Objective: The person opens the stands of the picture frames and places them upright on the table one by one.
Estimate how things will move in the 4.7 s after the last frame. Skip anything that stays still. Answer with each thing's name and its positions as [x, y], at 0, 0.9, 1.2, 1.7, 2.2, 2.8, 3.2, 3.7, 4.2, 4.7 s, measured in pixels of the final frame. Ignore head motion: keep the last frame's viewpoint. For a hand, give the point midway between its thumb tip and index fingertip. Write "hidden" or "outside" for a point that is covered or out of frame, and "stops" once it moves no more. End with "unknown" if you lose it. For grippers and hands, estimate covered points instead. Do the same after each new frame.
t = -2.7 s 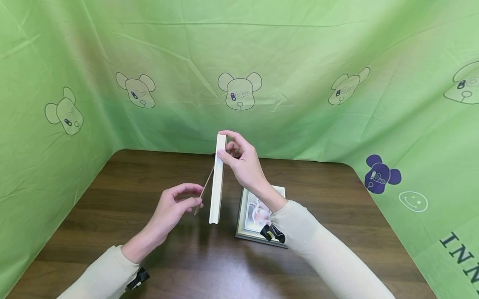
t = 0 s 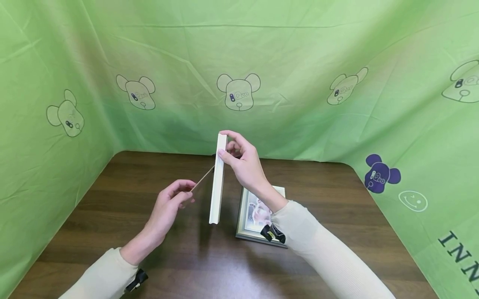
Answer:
left hand: [206, 189] [212, 196] [220, 201] [227, 203] [226, 201] [227, 201] [227, 200] [227, 198] [225, 199] [223, 200]

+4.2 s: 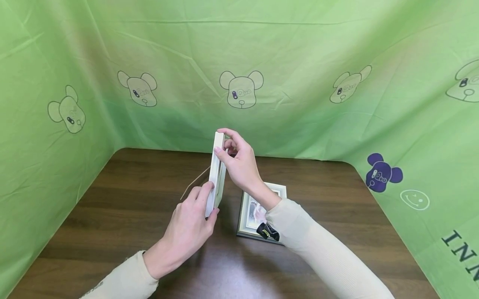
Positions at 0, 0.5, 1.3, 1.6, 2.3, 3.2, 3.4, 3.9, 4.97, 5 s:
white picture frame with plant print: [218, 174] [217, 174] [214, 172] [214, 170] [213, 169] [212, 168] [211, 168] [209, 167] stops
left hand: [227, 197] [225, 198] [221, 196] [220, 195] [216, 194] [211, 192] [210, 192] [206, 192] [201, 192] [200, 192]
right hand: [229, 140] [227, 141] [224, 141] [224, 141] [221, 142] [214, 143] [213, 143] [210, 142] [222, 150] [223, 151]

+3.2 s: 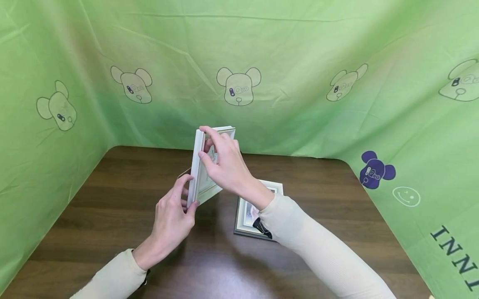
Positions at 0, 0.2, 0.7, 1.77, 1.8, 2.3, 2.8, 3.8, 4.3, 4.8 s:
white picture frame with plant print: [210, 166] [209, 166] [207, 166] [204, 164] [204, 164] [201, 162] stops
left hand: [209, 191] [208, 191] [204, 191] [198, 191] [198, 191] [195, 190] [191, 189] [188, 185] stops
right hand: [212, 141] [211, 141] [207, 140] [220, 148] [220, 149] [230, 151] [236, 150] [238, 148] stops

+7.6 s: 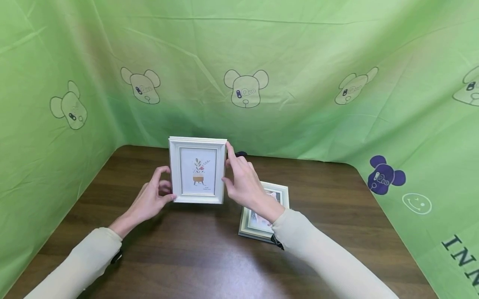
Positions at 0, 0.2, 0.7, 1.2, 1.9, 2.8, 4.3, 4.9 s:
left hand: [186, 184] [185, 184] [185, 180] [185, 180] [185, 180] [184, 182] [174, 183] [203, 195]
right hand: [238, 161] [237, 160] [235, 161] [235, 162] [233, 164] [232, 166] [244, 168] [259, 176]

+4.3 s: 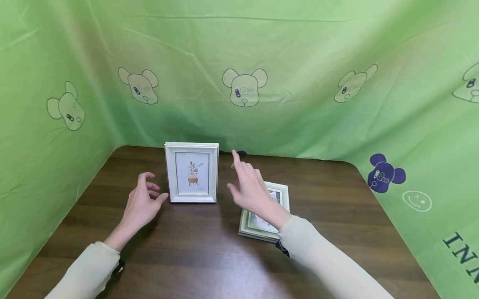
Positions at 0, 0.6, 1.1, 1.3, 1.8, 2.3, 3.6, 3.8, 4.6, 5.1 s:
left hand: [173, 184] [203, 195] [227, 201] [231, 203] [238, 207] [244, 212] [259, 219] [258, 220] [258, 224] [258, 224]
right hand: [243, 168] [258, 175] [267, 181] [272, 182] [284, 185] [295, 192] [298, 203] stops

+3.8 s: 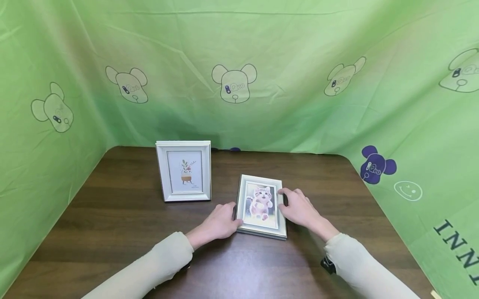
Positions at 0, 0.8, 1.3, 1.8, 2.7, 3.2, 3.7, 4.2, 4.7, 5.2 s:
white picture frame with kitten photo: [261, 205] [260, 206] [261, 206] [261, 206] [262, 203] [263, 201] [263, 198] [263, 196] [264, 194] [264, 192]
left hand: [252, 216] [252, 220] [253, 220] [250, 222] [252, 211] [252, 206] [253, 203] [254, 203] [257, 203] [258, 201]

